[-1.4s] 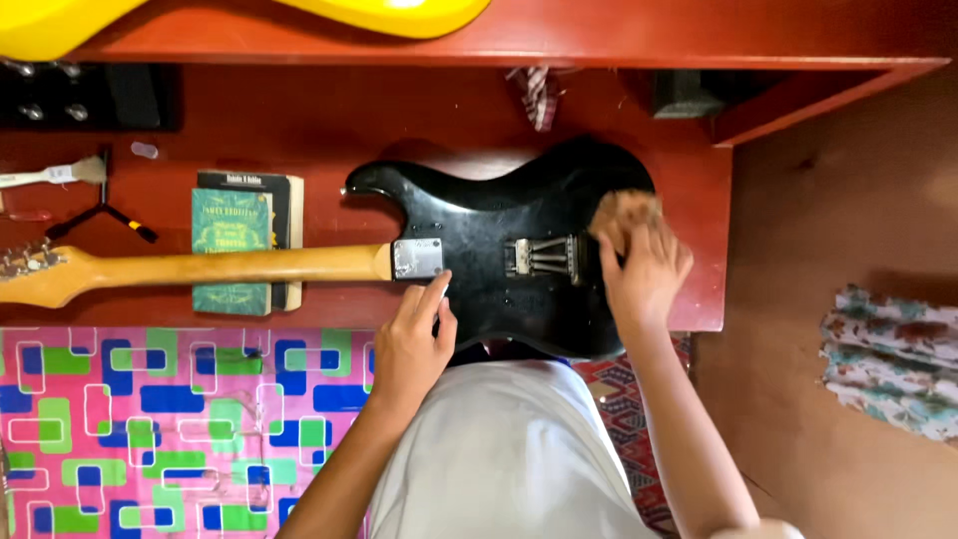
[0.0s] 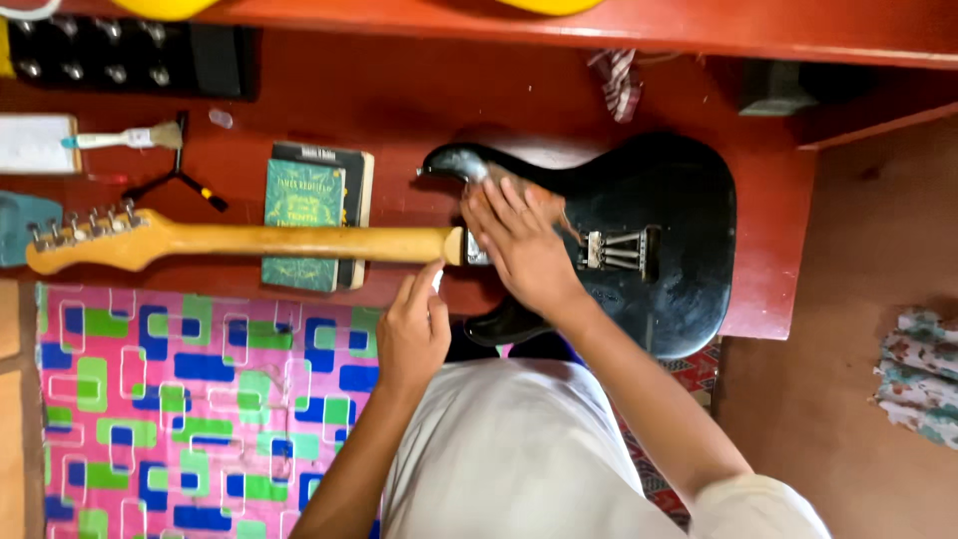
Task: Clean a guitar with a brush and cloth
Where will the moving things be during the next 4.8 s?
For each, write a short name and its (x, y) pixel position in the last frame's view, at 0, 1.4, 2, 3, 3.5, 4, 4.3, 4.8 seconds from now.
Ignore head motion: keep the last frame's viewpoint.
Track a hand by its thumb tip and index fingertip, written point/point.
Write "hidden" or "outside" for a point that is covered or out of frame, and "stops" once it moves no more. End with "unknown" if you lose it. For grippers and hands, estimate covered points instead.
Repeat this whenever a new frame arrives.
brown cleaning cloth: (527, 204) (719, 222) (725, 261) (589, 277) (593, 304) (585, 187) (594, 221) (544, 178)
small clear spray bottle with white nozzle: (437, 280) (545, 246) (533, 258) (392, 326) (469, 303) (415, 231) (390, 196) (379, 202)
left hand: (433, 294)/(444, 261) (542, 258)/(557, 228) (528, 267)/(541, 241) (384, 334)/(407, 303) (465, 318)/(483, 284) (420, 236)/(420, 200) (400, 206)/(400, 163) (387, 206)/(402, 187)
right hand: (479, 237)/(469, 200) (684, 237)/(695, 194) (678, 285)/(693, 242) (534, 287)/(548, 247) (557, 328)/(566, 287) (521, 193)/(539, 144) (539, 240)/(559, 196) (459, 199)/(499, 150)

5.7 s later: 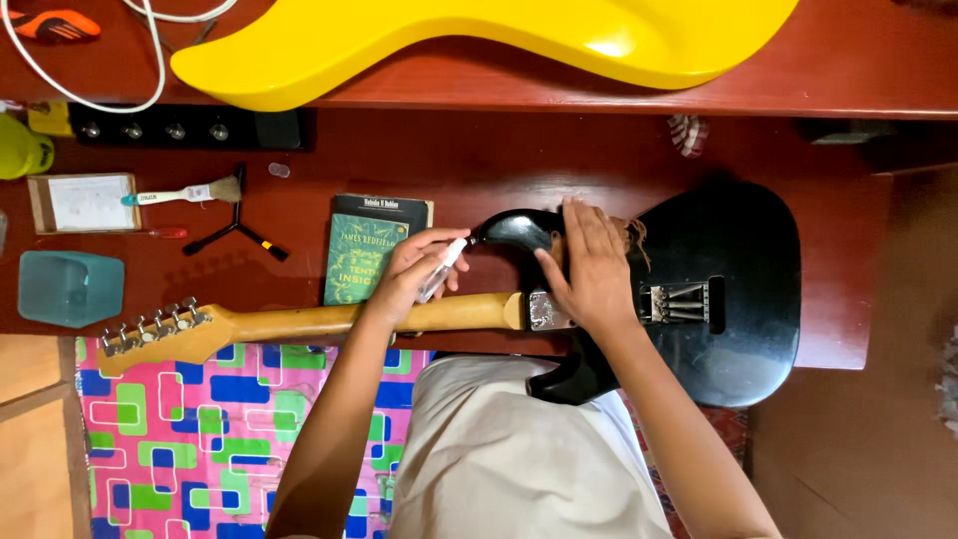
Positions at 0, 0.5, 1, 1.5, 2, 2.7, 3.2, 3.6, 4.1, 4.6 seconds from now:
brown cleaning cloth: (608, 240) (621, 300) (629, 319) (635, 334) (647, 353) (659, 346) (659, 347) (646, 336) (606, 331) (600, 371)
small clear spray bottle with white nozzle: (442, 268) (493, 201) (571, 185) (670, 175) (741, 166) (816, 261) (819, 251) (823, 299) (778, 415) (702, 440)
left hand: (444, 254)/(465, 235) (490, 196)/(510, 195) (576, 186)/(597, 181) (670, 174)/(680, 179) (733, 165)/(749, 171) (833, 280)/(795, 234) (672, 362)/(656, 326) (649, 348)/(642, 328) (601, 316)/(603, 311) (580, 379)/(580, 355)
right hand: (536, 254)/(565, 202) (557, 327)/(569, 284) (565, 344)/(577, 303) (587, 370)/(589, 328) (608, 387)/(617, 336) (814, 273)/(823, 223) (812, 258)/(798, 235) (825, 312)/(823, 278) (779, 421)/(803, 399) (702, 438)/(730, 432)

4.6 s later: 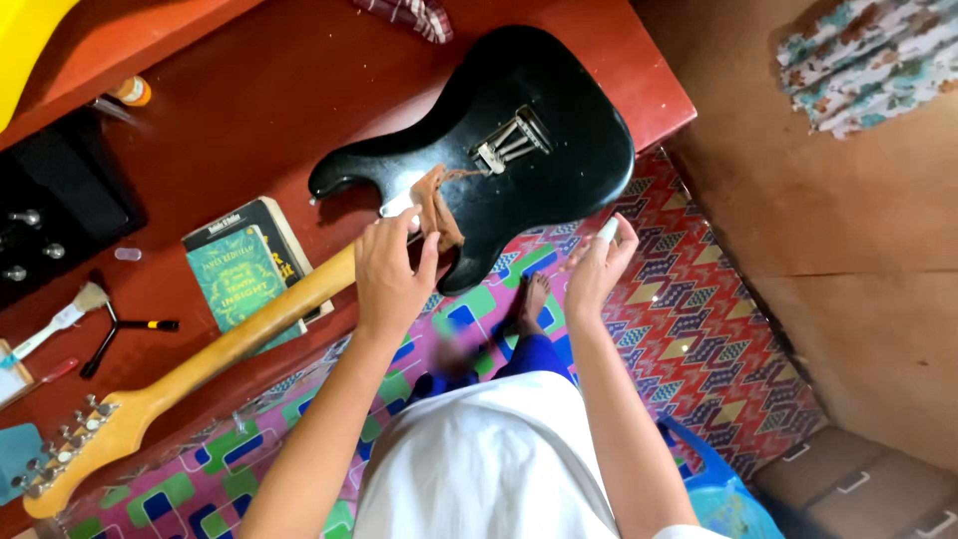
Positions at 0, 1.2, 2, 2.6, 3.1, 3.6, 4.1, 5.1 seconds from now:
brown cleaning cloth: (436, 207) (430, 193) (359, 222) stops
small clear spray bottle with white nozzle: (602, 240) (475, 275) (394, 283) (424, 277) (414, 272) (408, 278) (420, 280) (421, 279)
left hand: (439, 233)/(421, 211) (435, 223)/(429, 221) (403, 290)/(392, 250) (422, 291)/(438, 260) (417, 287)/(414, 247) (420, 280)/(398, 245) (413, 281)/(404, 252) (434, 281)/(416, 253)
right hand: (598, 236)/(617, 218) (479, 296)/(454, 267) (407, 340)/(403, 254) (555, 245)/(543, 213) (541, 245)/(525, 216) (463, 243)/(444, 217) (442, 290)/(415, 256) (438, 265)/(424, 239)

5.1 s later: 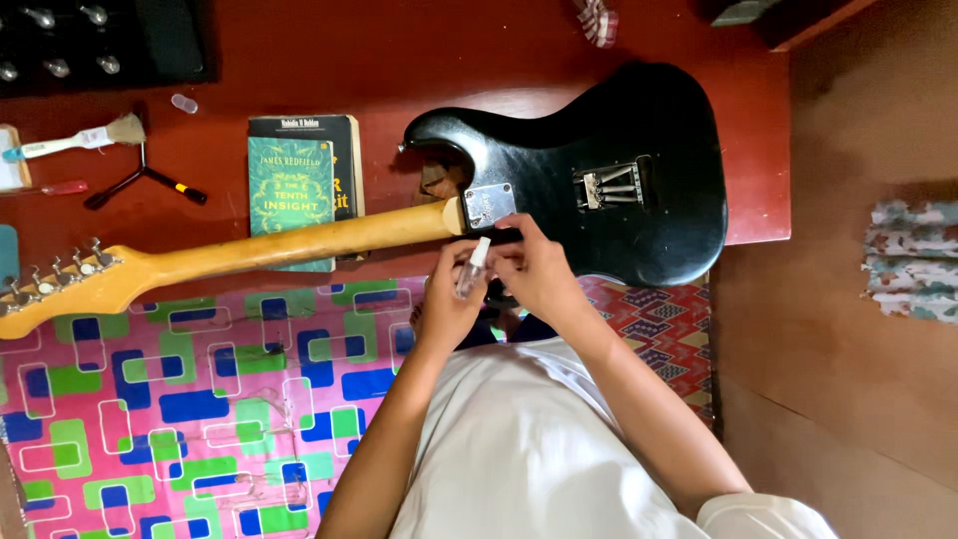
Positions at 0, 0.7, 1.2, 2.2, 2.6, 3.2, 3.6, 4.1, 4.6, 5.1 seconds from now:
small clear spray bottle with white nozzle: (473, 266) (468, 267) (493, 263) (478, 261) (480, 256) (489, 252) (471, 261) (416, 185) (443, 172) (446, 176)
left hand: (485, 275)/(480, 240) (470, 271)/(476, 254) (492, 253)/(496, 269) (490, 252)/(495, 258) (494, 240)/(497, 250) (501, 243)/(503, 254) (469, 258)/(483, 269) (423, 188)/(424, 163) (446, 180)/(448, 165) (449, 183)/(453, 169)
right hand: (497, 263)/(496, 231) (564, 282)/(556, 274) (602, 263)/(596, 256) (516, 281)/(504, 273) (521, 279)/(505, 268) (520, 278)/(504, 269) (528, 289)/(506, 270) (509, 307)/(499, 265) stops

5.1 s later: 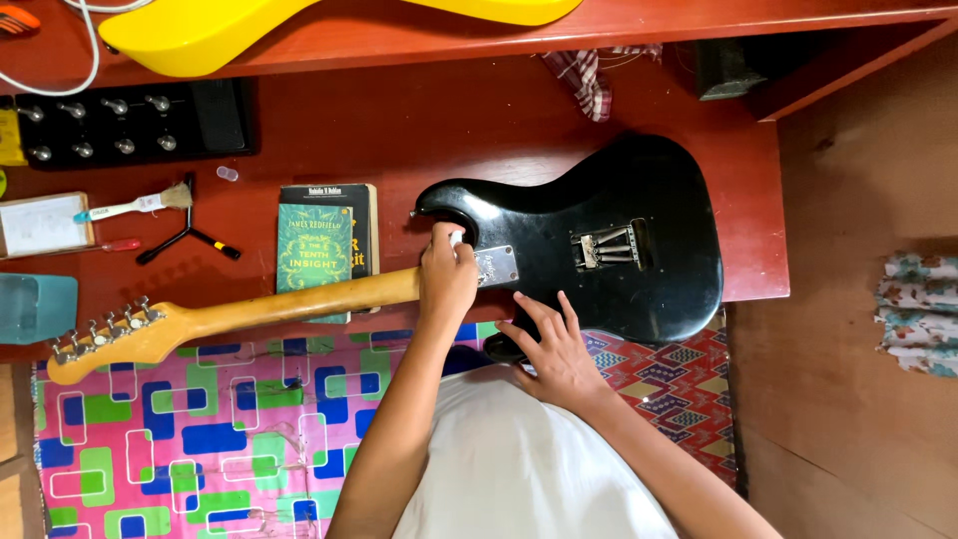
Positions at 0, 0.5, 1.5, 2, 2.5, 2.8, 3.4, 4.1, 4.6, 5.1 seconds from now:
small clear spray bottle with white nozzle: (455, 240) (476, 331) (471, 325) (483, 301) (484, 291) (484, 295) (494, 292) (493, 294) (495, 291) (473, 287)
left hand: (457, 246)/(461, 233) (481, 336)/(491, 320) (488, 370)/(480, 289) (507, 328)/(483, 273) (501, 315)/(495, 265) (501, 325)/(493, 264) (509, 312)/(488, 255) (508, 311)/(488, 262) (509, 310)/(492, 261) (496, 313)/(459, 255)
right hand: (513, 366)/(498, 326) (484, 354)/(474, 300) (477, 347)/(457, 322) (598, 278)/(593, 259) (483, 312)/(491, 294) (482, 314)/(487, 301) (638, 255)/(640, 244) (642, 254)/(641, 243) (631, 260)/(633, 251) (586, 268)/(588, 252)

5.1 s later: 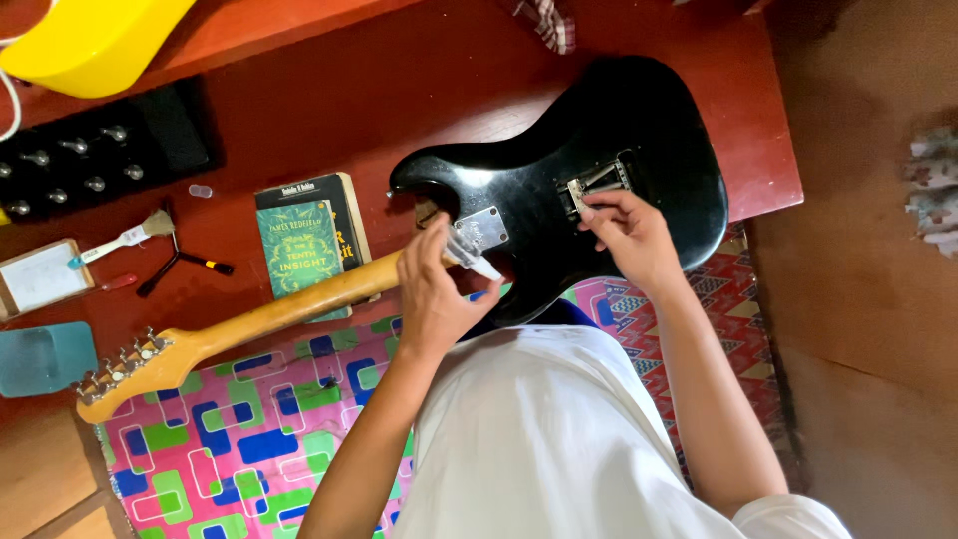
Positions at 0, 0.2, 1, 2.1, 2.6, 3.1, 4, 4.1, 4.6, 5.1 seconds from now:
small clear spray bottle with white nozzle: (469, 256) (394, 230) (387, 202) (413, 245) (410, 226) (416, 220) (420, 219) (415, 219) (432, 212) (418, 214)
left hand: (499, 279)/(447, 227) (434, 246)/(358, 204) (433, 209)/(342, 189) (412, 232)/(439, 229) (410, 213)/(420, 202) (416, 208)/(426, 190) (425, 226)/(418, 201) (422, 226)/(413, 200) (440, 220)/(433, 197) (426, 223)/(410, 186)
right hand: (583, 215)/(583, 198) (541, 215)/(537, 199) (513, 218)/(508, 203) (455, 224)/(442, 205) (422, 209)/(414, 199) (432, 200)/(428, 203) (534, 169)/(522, 163) (521, 177)/(509, 170) (539, 179)/(523, 174) (524, 191)/(506, 185)

